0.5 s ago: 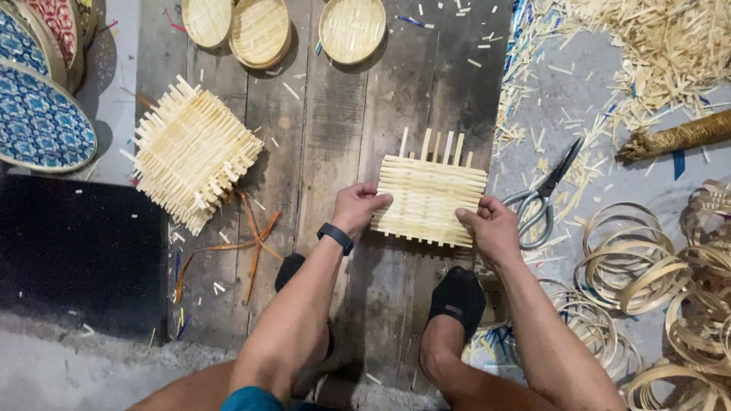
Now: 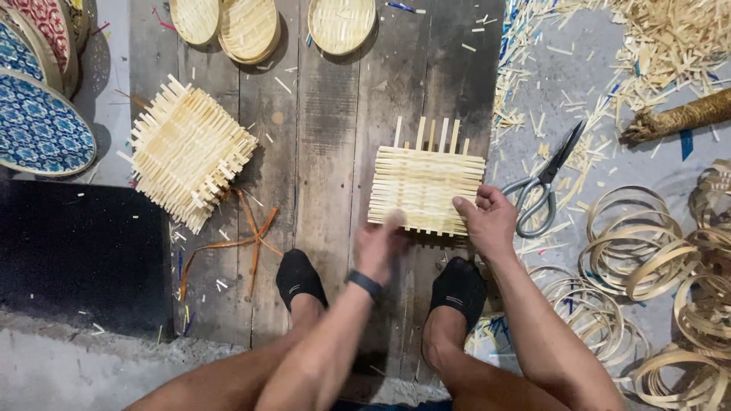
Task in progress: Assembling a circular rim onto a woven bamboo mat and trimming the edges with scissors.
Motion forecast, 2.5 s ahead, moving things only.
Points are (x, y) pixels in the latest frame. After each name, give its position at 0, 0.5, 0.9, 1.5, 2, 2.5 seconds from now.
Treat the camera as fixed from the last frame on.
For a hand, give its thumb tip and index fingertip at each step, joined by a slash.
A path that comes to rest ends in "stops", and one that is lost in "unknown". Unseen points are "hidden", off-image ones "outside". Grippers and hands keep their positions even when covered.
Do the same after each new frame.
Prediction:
thin bamboo ring: hidden hidden outside outside (474, 250) (452, 287)
left hand: (401, 213)/(384, 208) (418, 235)/(414, 235) (424, 236)/(418, 237) (421, 236)/(422, 247) (423, 205)/(454, 222) (434, 195)/(445, 251)
right hand: (458, 199)/(468, 187) (463, 207)/(477, 192) (661, 281)/(688, 287) (667, 313)/(667, 300) (512, 286)/(500, 280) (448, 255)/(447, 239)

